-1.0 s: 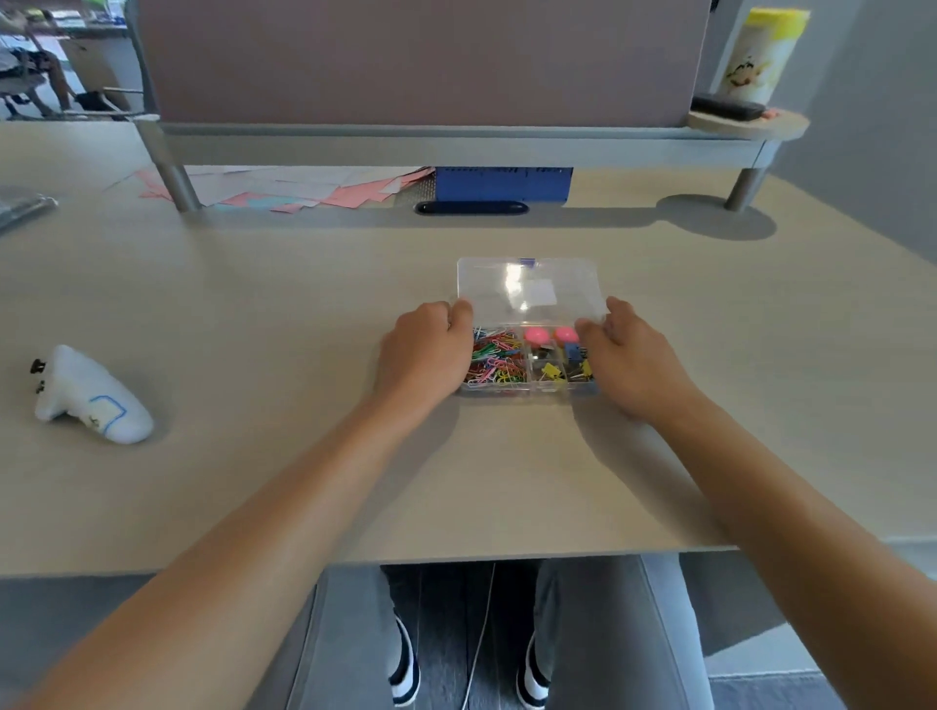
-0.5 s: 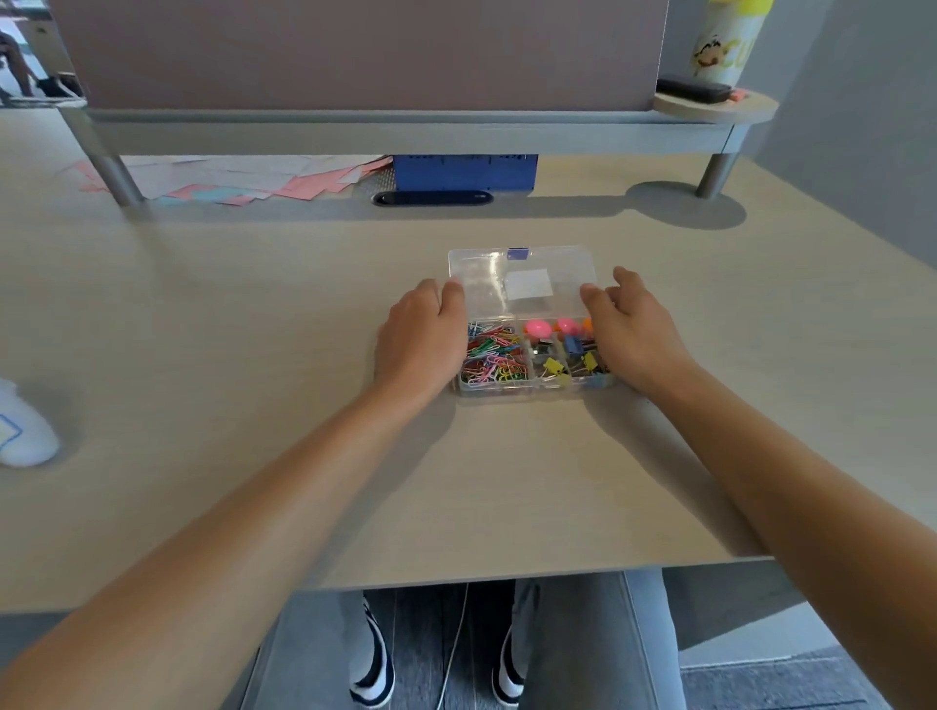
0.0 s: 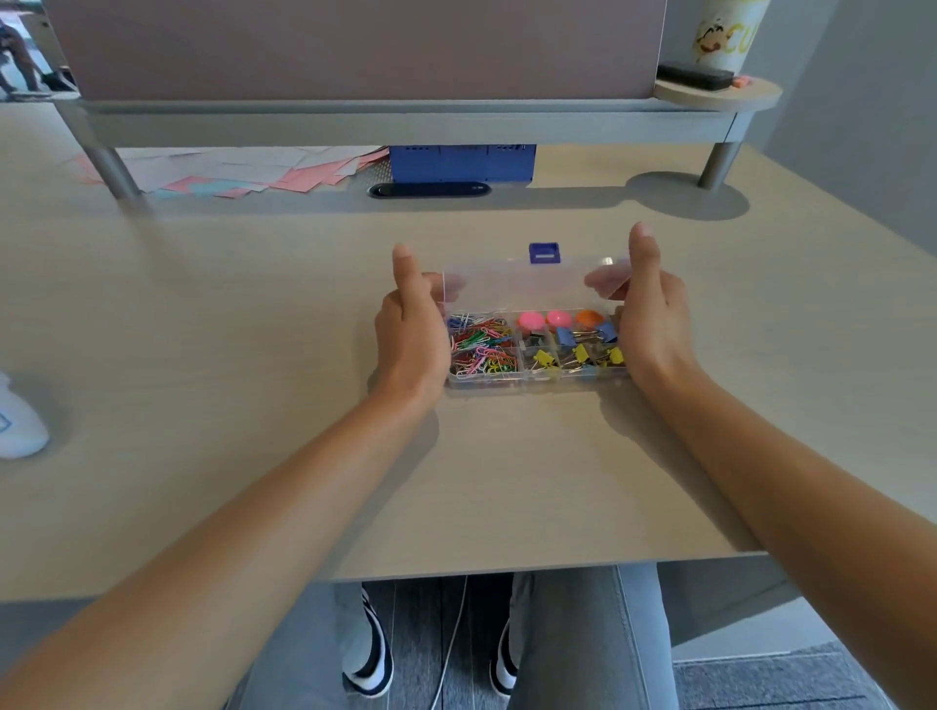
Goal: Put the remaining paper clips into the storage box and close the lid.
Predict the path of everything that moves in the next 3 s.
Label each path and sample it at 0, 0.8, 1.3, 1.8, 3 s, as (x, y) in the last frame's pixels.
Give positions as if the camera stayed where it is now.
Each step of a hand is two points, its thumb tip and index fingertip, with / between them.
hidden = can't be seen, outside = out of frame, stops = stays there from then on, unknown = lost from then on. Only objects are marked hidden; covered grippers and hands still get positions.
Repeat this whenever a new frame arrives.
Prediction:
clear plastic storage box with hinged lid: (534, 331) (546, 356) (543, 357) (545, 361) (546, 363)
left hand: (395, 248)/(471, 282) (495, 382)/(490, 324) (509, 383)/(505, 327) (551, 396)/(505, 332) (537, 390)/(496, 330)
right hand: (650, 232)/(588, 282) (608, 341)/(600, 316) (602, 352)/(575, 335) (568, 400)/(562, 347) (579, 396)/(564, 360)

